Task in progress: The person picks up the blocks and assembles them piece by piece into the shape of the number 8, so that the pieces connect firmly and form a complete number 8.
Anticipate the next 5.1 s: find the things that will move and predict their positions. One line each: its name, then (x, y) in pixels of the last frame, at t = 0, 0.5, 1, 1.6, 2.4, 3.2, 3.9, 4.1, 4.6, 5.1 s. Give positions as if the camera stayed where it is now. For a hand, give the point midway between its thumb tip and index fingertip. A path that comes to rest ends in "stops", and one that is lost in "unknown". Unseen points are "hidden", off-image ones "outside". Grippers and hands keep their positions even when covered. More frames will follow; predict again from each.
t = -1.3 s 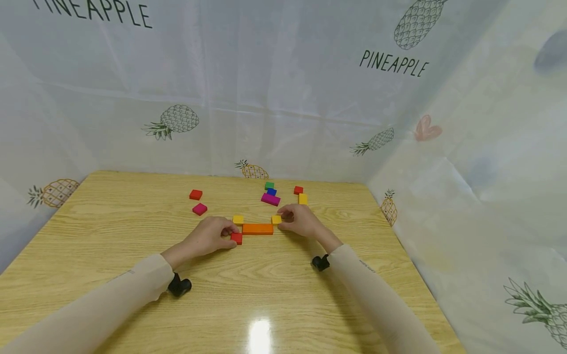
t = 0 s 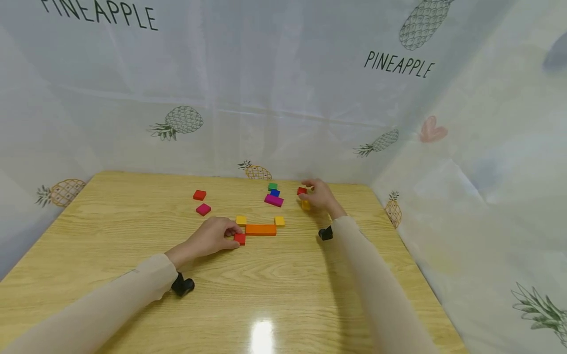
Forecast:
red square block: (302, 191) (302, 191) (301, 191) (301, 185) (295, 211) (287, 237) (282, 239) stops
right hand: (302, 189) (302, 191) (301, 192) (301, 188) (295, 214) (286, 241) (280, 244) stops

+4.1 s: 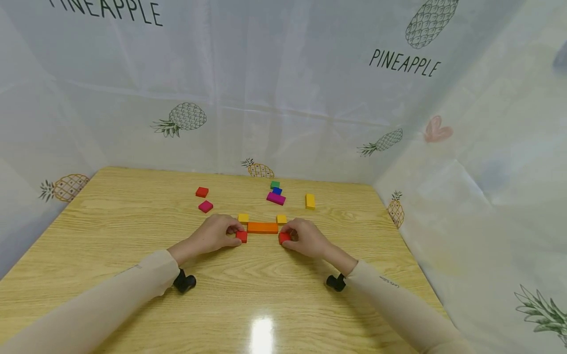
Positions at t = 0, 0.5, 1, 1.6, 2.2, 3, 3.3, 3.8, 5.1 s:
right hand: (282, 242) (281, 242) (281, 242) (281, 241) (281, 241) (282, 237) (286, 218) (285, 191) (277, 191)

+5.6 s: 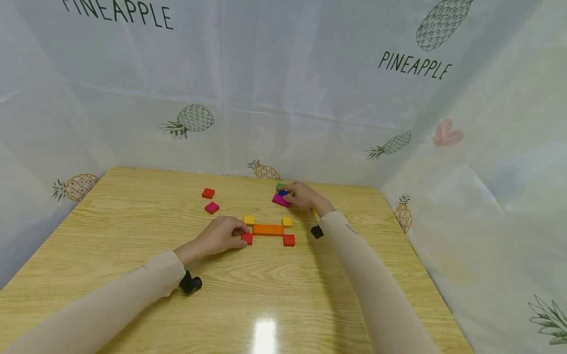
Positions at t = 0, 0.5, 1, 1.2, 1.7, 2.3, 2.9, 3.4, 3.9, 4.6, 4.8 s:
blue square block: (283, 193) (288, 194) (294, 196) (294, 196) (295, 195) (285, 203) (281, 210) stops
right hand: (282, 194) (286, 195) (293, 197) (294, 196) (295, 195) (284, 204) (281, 210) stops

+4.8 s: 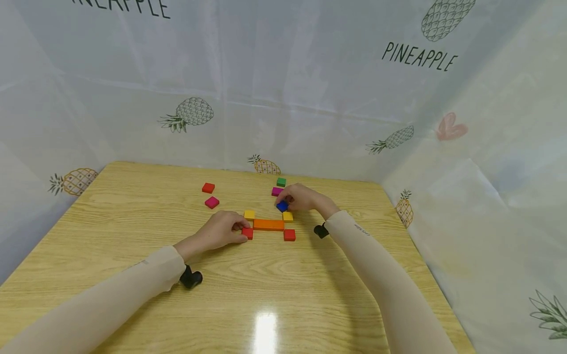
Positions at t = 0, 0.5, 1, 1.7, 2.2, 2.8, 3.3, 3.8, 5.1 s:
right hand: (282, 207) (282, 207) (282, 208) (282, 208) (282, 205) (286, 193) (288, 193) (286, 194) (280, 191)

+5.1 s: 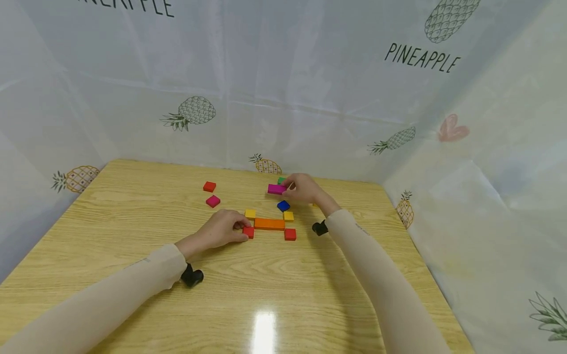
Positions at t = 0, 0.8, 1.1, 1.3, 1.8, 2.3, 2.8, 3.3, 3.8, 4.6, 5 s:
magenta rectangular block: (277, 189) (267, 197) stops
right hand: (282, 191) (271, 200) stops

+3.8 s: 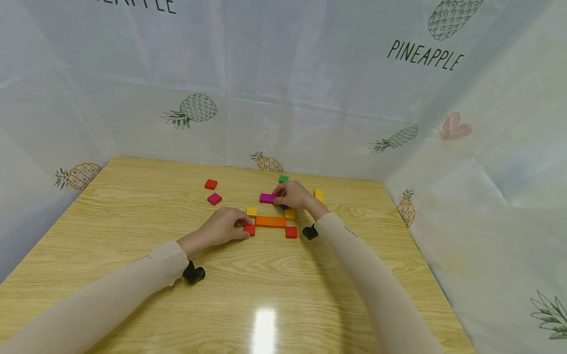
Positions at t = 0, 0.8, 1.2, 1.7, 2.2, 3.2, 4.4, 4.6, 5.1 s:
left hand: (250, 233) (250, 233) (250, 233) (250, 234) (250, 233) (248, 228) (214, 200) stops

